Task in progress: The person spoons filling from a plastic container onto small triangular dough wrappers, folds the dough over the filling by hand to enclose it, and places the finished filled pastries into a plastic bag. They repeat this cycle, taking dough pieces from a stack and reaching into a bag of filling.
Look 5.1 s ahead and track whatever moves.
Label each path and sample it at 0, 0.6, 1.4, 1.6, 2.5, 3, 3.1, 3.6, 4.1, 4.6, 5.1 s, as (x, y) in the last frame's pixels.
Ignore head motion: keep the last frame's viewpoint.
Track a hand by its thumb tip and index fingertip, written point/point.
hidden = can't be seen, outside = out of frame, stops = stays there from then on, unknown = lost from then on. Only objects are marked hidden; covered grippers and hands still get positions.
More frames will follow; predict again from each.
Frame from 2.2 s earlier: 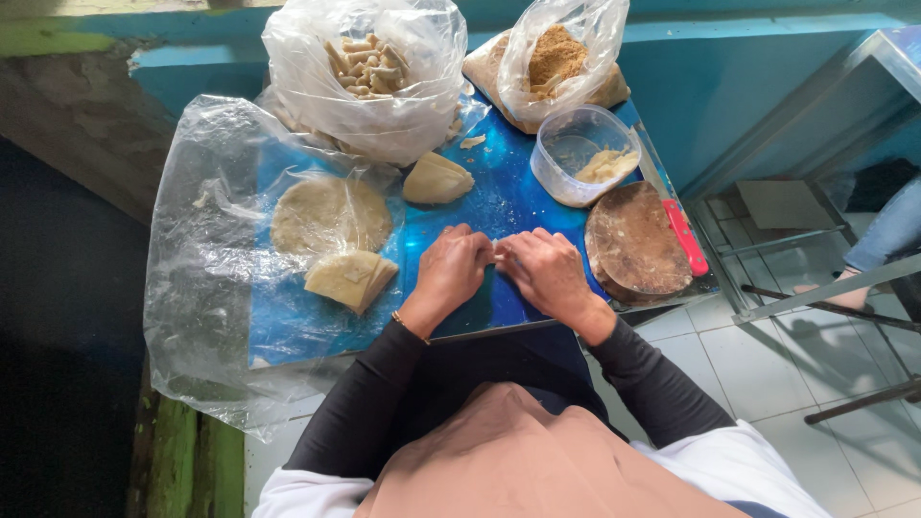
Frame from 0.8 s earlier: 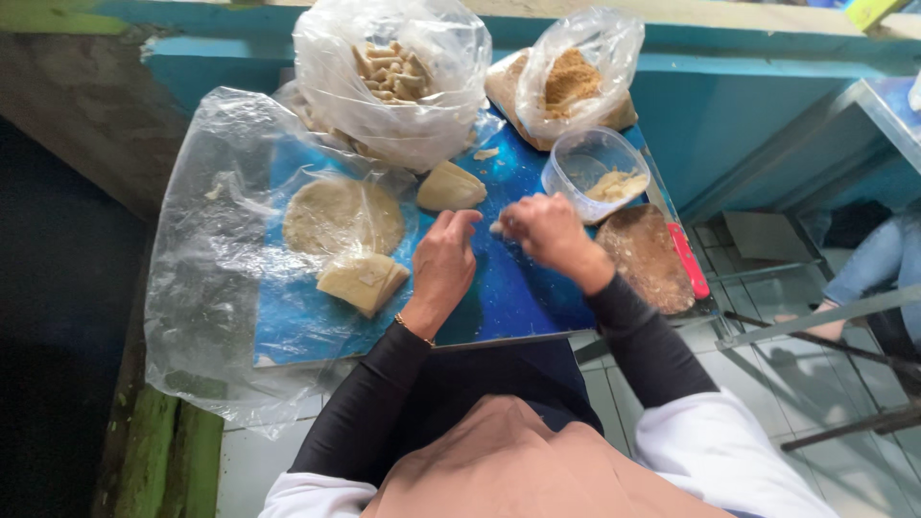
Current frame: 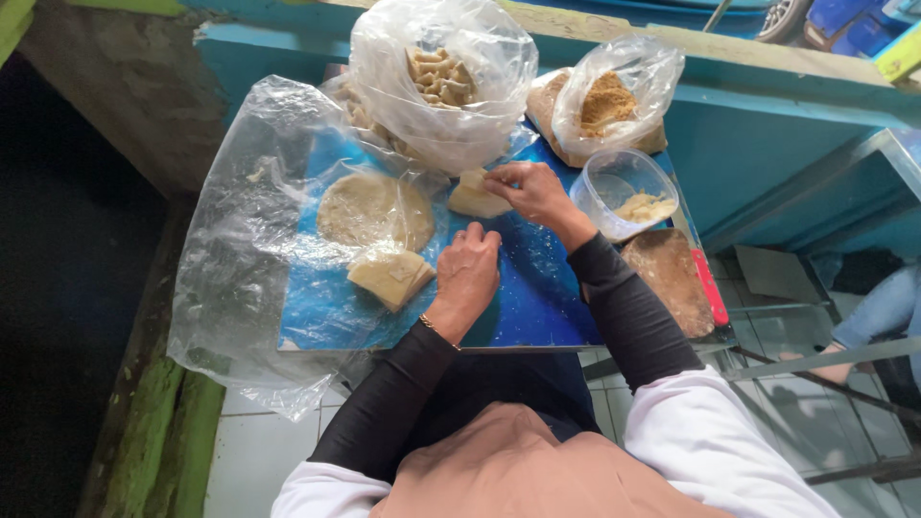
triangular dough wrapper: (479, 181) (520, 277) (531, 283) (531, 283) (524, 279) (510, 239) (508, 222) (529, 311) stops
left hand: (485, 258)/(491, 248) (495, 267)/(504, 259) (519, 293)/(514, 293) (516, 290)/(512, 290) (507, 275)/(505, 275) (492, 228)/(489, 229) (491, 219)/(487, 218) (498, 318)/(504, 315) (509, 341)/(511, 322) stops
right hand: (488, 185)/(488, 179) (533, 299)/(530, 286) (620, 239)/(625, 222) (609, 240)/(618, 224) (542, 314)/(537, 302) (531, 307)/(519, 289) (535, 311)/(522, 288) (564, 291)/(552, 270) (547, 303)/(515, 282) (553, 285)/(516, 270) (594, 209)/(591, 185)

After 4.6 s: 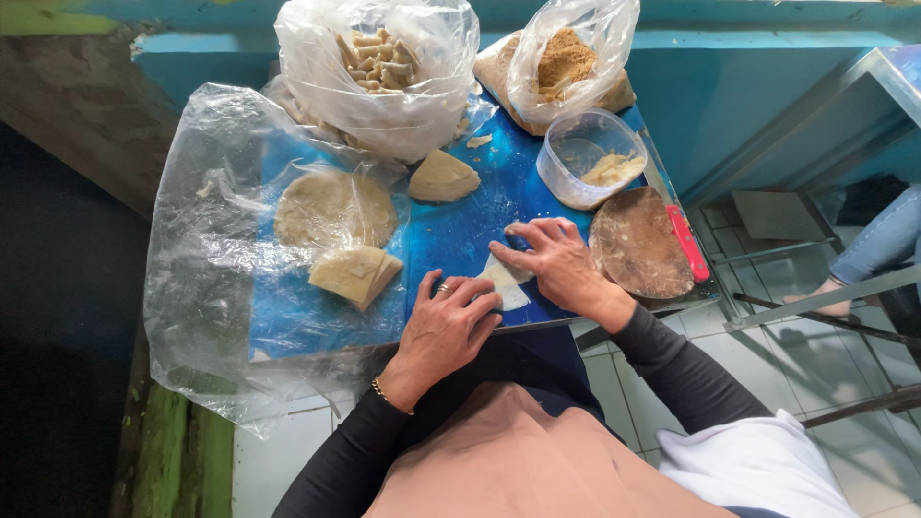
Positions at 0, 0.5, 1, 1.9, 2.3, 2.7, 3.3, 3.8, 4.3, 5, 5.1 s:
small plastic spoon: hidden hidden (556, 93) (549, 179) (525, 282) (519, 281) (548, 224) (554, 151) (560, 89) stops
left hand: (496, 320)/(494, 304) (495, 317)/(495, 298) (498, 328)/(497, 309) (484, 317)/(482, 308) (482, 307)/(491, 285) (486, 314)/(499, 290) (466, 301)/(465, 287) (484, 301)/(476, 291) (474, 295)/(466, 292) (479, 312)/(480, 308) (476, 306)/(480, 304)
right hand: (537, 258)/(496, 248) (569, 175)/(561, 150) (559, 85)/(558, 82) (590, 170)/(578, 173) (552, 280)/(544, 271) (553, 287)/(539, 274) (597, 225)/(586, 216) (573, 81)/(593, 57) (522, 307)/(531, 303) (502, 321)/(504, 299) (499, 320)/(500, 301)

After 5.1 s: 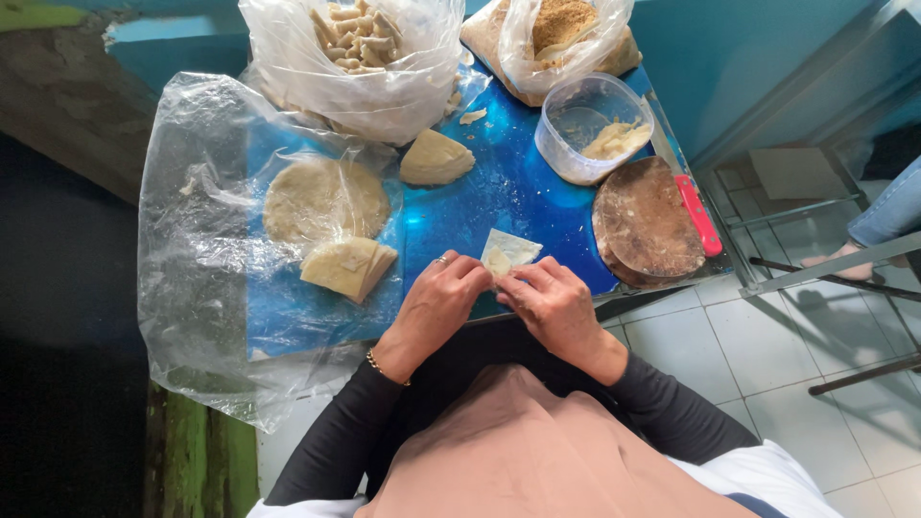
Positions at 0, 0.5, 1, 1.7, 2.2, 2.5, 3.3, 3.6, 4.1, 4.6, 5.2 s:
triangular dough wrapper: (495, 275) (492, 268) (495, 262) (490, 255) (491, 237) (493, 224) hidden hidden hidden hidden hidden
small plastic spoon: (557, 49) (557, 49) (557, 49) (557, 49) hidden hidden hidden hidden (563, 52) (605, 31) (535, 182)
left hand: (478, 287)/(481, 284) (485, 263)/(480, 255) (490, 261)/(485, 257) (486, 244)/(483, 241) (491, 242)/(488, 232) (491, 223)/(486, 222) (479, 262)/(484, 264) (479, 275)/(483, 273) (484, 287)/(488, 283) (483, 275)/(489, 266) (470, 252)/(480, 233)
right hand: (502, 299)/(502, 280) (504, 277)/(501, 268) (500, 261)/(506, 254) (502, 257)/(502, 248) (508, 242)/(502, 232) (500, 234)/(500, 220) outside (566, 30)/(583, 26) (571, 30)/(569, 33) (628, 11)/(632, 18) (569, 174)/(565, 176)

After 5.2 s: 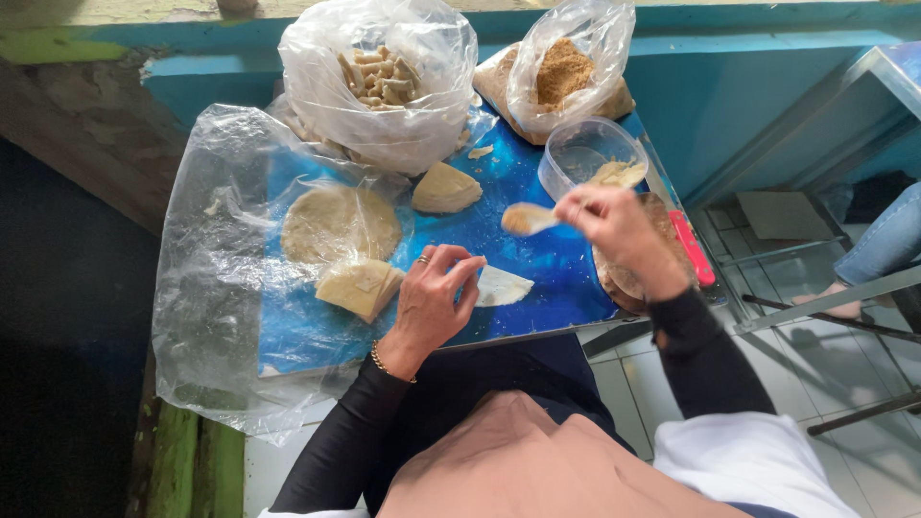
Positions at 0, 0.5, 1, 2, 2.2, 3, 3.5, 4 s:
small plastic spoon: (535, 219) (512, 277) (521, 274) hidden hidden hidden hidden hidden
left hand: (474, 281)/(483, 264) (482, 309)/(498, 291) (486, 311)/(501, 290) (484, 312)/(476, 309) (480, 305)/(474, 303) (492, 314)/(488, 308) (491, 302)/(485, 299) (485, 287)/(477, 283)
right hand: (567, 212)/(563, 214) (530, 270)/(534, 267) (539, 264)/(543, 260) (536, 251)/(547, 247) (522, 291)/(531, 283) (507, 318)/(503, 293) (494, 292)/(493, 285) (503, 300)/(500, 291)

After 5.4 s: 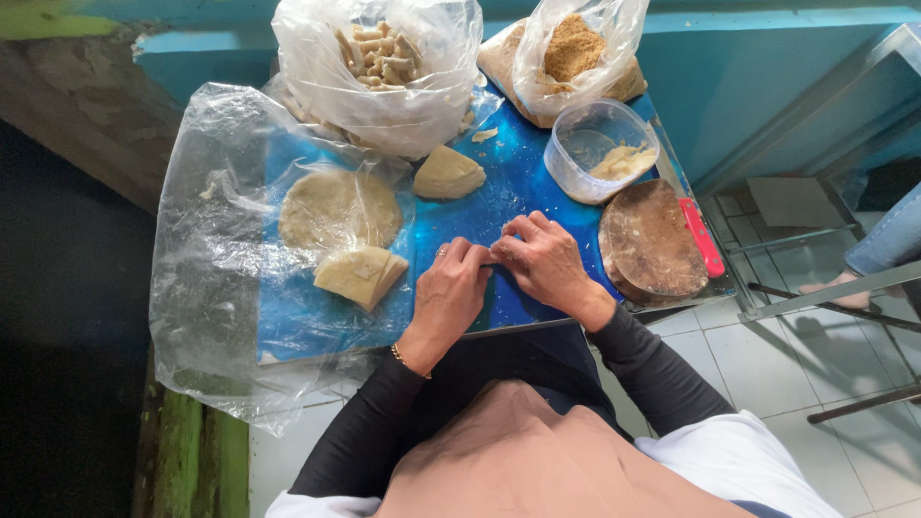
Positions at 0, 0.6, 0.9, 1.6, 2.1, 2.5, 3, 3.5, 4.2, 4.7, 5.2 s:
triangular dough wrapper: (491, 258) (496, 239) (489, 173) hidden hidden hidden hidden hidden hidden hidden hidden
triangular dough wrapper: hidden hidden hidden hidden (451, 157) (498, 145) (517, 259) stops
left hand: (486, 265)/(484, 259) (487, 237)/(479, 238) (487, 220)/(483, 234) (499, 227)/(490, 239) (486, 222)/(479, 206) (455, 217)/(454, 179) (498, 295)/(503, 279) stops
right hand: (501, 258)/(496, 253) (499, 257)/(495, 227) (509, 175)/(510, 169) (463, 176)/(463, 160) (464, 151)/(465, 146) (516, 145)/(519, 147) (542, 259)/(539, 236) (625, 183)/(626, 167) (612, 184)/(618, 160) (552, 250)/(513, 238) (553, 265)/(515, 251)

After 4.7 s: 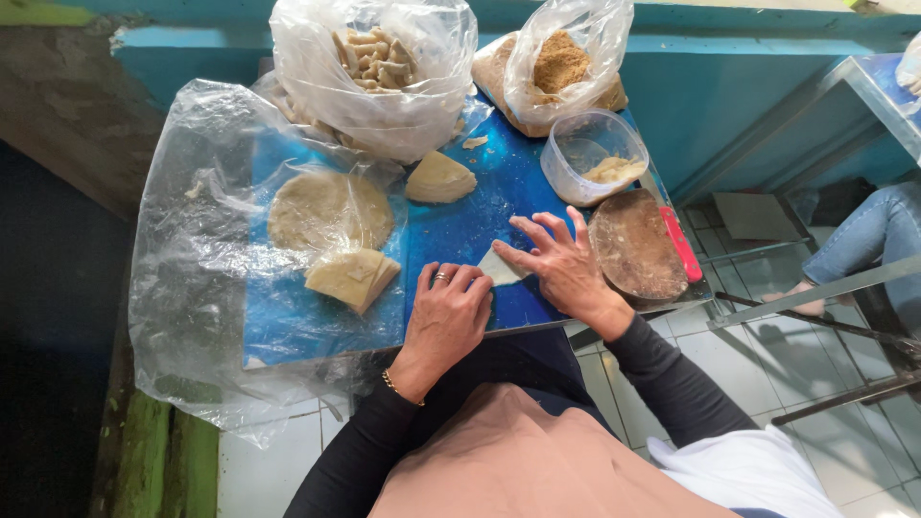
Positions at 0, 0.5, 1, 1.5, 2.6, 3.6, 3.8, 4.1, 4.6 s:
small plastic spoon: hidden hidden hidden hidden hidden (581, 82) (583, 80) (588, 76) (514, 255)
left hand: (486, 298)/(486, 286) (487, 296)/(487, 284) (489, 306)/(488, 298) (499, 321)/(495, 314) (498, 322)/(495, 313) (476, 302)/(475, 295) (477, 301)/(474, 294) (479, 297)/(476, 291) (468, 288)/(474, 267)
right hand: (535, 258)/(497, 246) (535, 272)/(499, 258) (576, 81)/(581, 68) (587, 96)/(593, 92) (576, 84)/(578, 93) (598, 77)/(599, 77) (601, 73)/(602, 74) (602, 72)/(605, 73) (538, 248)/(536, 248)

